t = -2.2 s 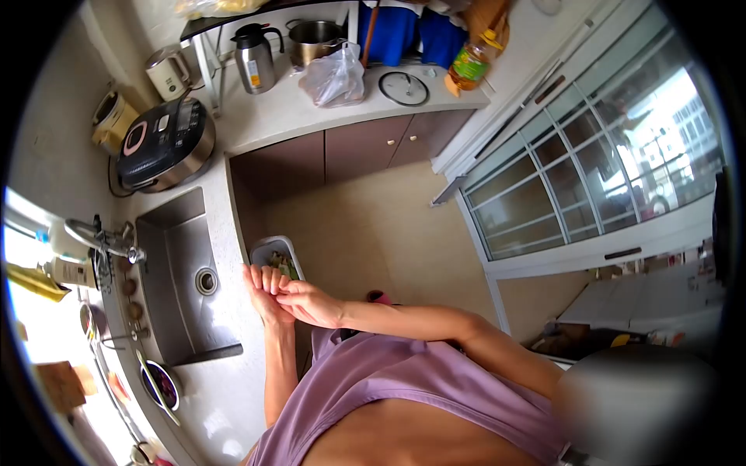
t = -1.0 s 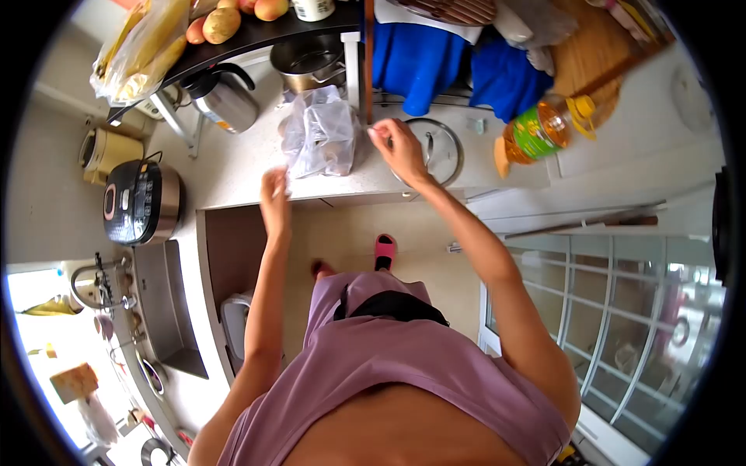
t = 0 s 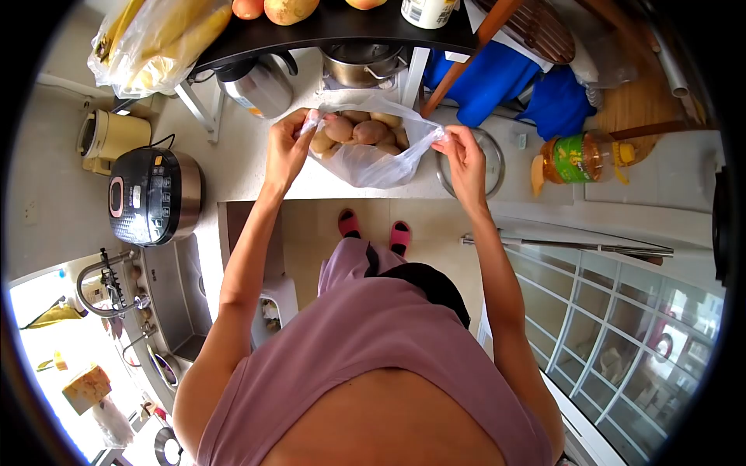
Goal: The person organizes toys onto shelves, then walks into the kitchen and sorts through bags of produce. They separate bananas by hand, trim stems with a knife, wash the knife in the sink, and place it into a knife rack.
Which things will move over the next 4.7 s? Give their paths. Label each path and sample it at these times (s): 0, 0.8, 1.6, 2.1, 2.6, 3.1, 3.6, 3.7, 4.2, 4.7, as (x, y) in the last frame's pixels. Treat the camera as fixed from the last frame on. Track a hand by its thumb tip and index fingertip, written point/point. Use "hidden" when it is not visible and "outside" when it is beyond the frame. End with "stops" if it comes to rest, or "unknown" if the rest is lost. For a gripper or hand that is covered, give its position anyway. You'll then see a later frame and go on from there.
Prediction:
plastic bag of kiwis: (366, 140) (364, 150) (369, 149) (355, 128) (361, 132) (363, 141) (355, 138) (358, 138) (359, 133) (353, 137)
left hand: (316, 116)/(328, 117) (320, 151)/(315, 130) (317, 142)/(319, 124) (278, 84)/(288, 71) (321, 98)/(320, 91) (327, 90)/(333, 96) (306, 90)/(312, 80) (304, 95)/(303, 81) (321, 105)/(308, 89) (209, 120)/(204, 98)
right hand: (446, 134)/(443, 129) (362, 138)/(358, 127) (415, 170)/(429, 149) (438, 111)/(437, 112) (426, 116)/(426, 116) (413, 129)/(402, 112) (383, 134)/(390, 109) (395, 127)/(400, 102) (393, 112)/(401, 84) (398, 145)/(408, 136)

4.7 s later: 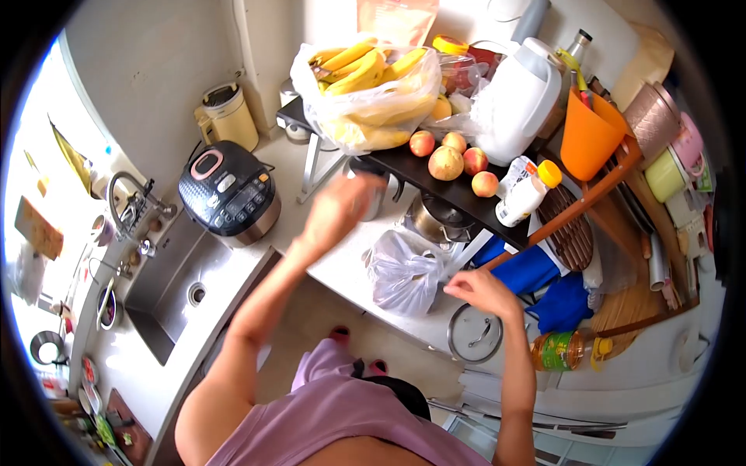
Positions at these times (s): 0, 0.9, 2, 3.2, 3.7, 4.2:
bunch of bananas in a plastic bag: (367, 93) (352, 90) (353, 89) (358, 100) (376, 101) (374, 91)
single banana: hidden (339, 91) (334, 93) (398, 203) (499, 375) (515, 345)
left hand: (368, 200)/(378, 186) (306, 128)/(315, 113) (326, 129)/(312, 113) (337, 114)/(328, 77) (341, 107)/(329, 76) (334, 108)/(325, 76)
right hand: (451, 288)/(457, 286) (348, 92)/(342, 64) (343, 103)/(328, 87) (450, 206)/(409, 206) (510, 376)/(509, 371) (505, 350)/(515, 352)

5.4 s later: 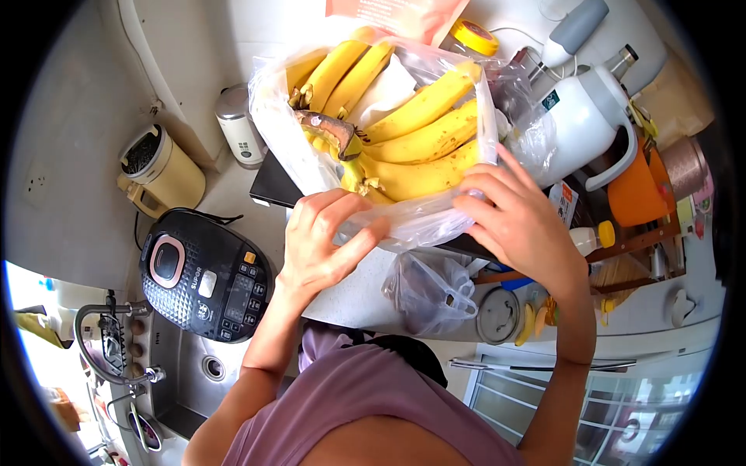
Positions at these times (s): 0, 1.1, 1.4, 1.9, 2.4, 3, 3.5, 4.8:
bunch of bananas in a plastic bag: (379, 130) (350, 142) (359, 137) (398, 134) (409, 126) (397, 130) (384, 176) (384, 176)
left hand: (369, 233)/(376, 226) (346, 248)/(348, 238) (338, 186)/(352, 153) (348, 160)/(349, 166) (347, 146)/(356, 151) (342, 171)/(352, 144) (239, 388)/(235, 398) unknown
right hand: (474, 221)/(472, 211) (357, 198)/(388, 175) (359, 215)/(379, 173) (383, 222)/(416, 160) (377, 224)/(413, 159) (377, 223)/(412, 154) (388, 278)/(385, 256) unknown

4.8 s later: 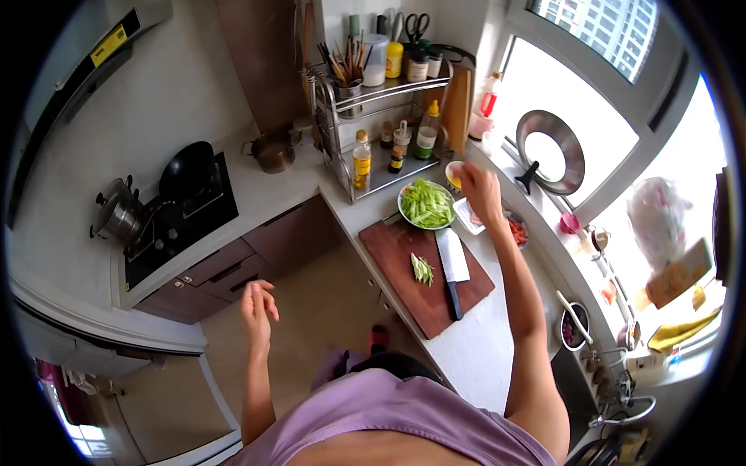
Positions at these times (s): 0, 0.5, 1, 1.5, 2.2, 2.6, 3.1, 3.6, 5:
green-handled knife: (353, 28) (353, 28) outside (502, 331) hidden hidden hidden hidden hidden
left hand: (255, 286)/(272, 292) (257, 203)/(259, 195) (286, 173)/(290, 171) unknown
right hand: (457, 174)/(460, 178) (361, 19)/(352, 12) outside unknown

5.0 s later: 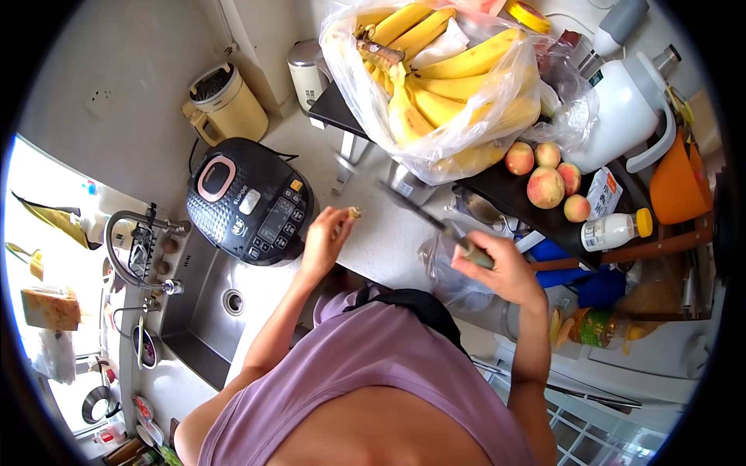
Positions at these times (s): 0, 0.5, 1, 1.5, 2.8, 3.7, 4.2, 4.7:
bunch of bananas in a plastic bag: (429, 84) (429, 84) (429, 84) (424, 76) (423, 78) (413, 69) (415, 74) (416, 84)
green-handled knife: (437, 225) (399, 235) (372, 227) (350, 233) (353, 210) (378, 243) (410, 271) (381, 227)
small banana stem piece: (353, 213) (356, 235) stops
left hand: (352, 221)/(352, 214) (346, 253)/(342, 226) (366, 108)/(394, 89) (387, 170)/(387, 141) (395, 88)/(413, 68) (408, 26)/(433, 35) (377, 80)/(407, 64) (378, 73)/(394, 48)
right hand: (453, 261)/(464, 255) (411, 269)/(419, 259) (388, 250)/(388, 244) (401, 82)/(428, 56) (357, 250)/(360, 242) (383, 270)/(396, 262) (342, 346)/(364, 331) (308, 276)/(326, 267)

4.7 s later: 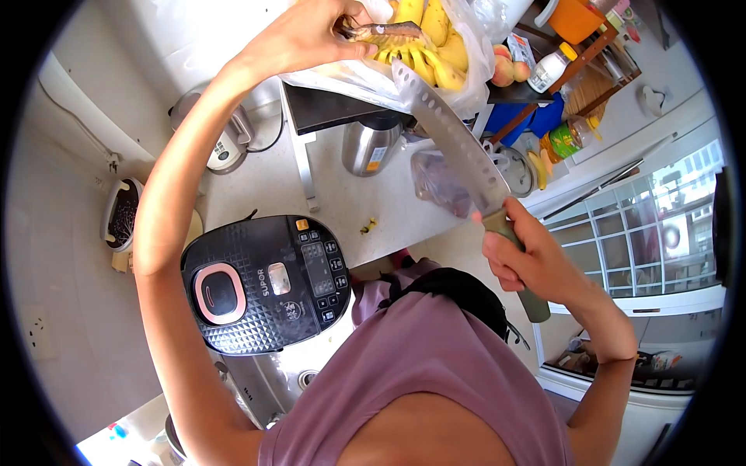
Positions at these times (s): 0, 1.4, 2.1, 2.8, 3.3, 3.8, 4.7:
bunch of bananas in a plastic bag: (396, 44) (401, 47) (400, 58) (399, 50) (400, 41) (387, 31) (403, 37)
green-handled knife: (469, 169) (434, 179) (423, 189) (435, 157) (485, 108) (471, 75) (432, 202)
left hand: (368, 48)/(360, 20) (367, 46)/(358, 31) (364, 47)/(357, 33) (369, 52)/(358, 37) (368, 56)/(357, 41) (372, 56)/(361, 40) (367, 48)/(359, 35)
right hand: (488, 240)/(477, 228) (451, 238)/(422, 203) (442, 226)/(416, 204) (452, 209)/(449, 199) (508, 139)/(493, 159) (489, 90)/(500, 105) (484, 223)/(468, 206)

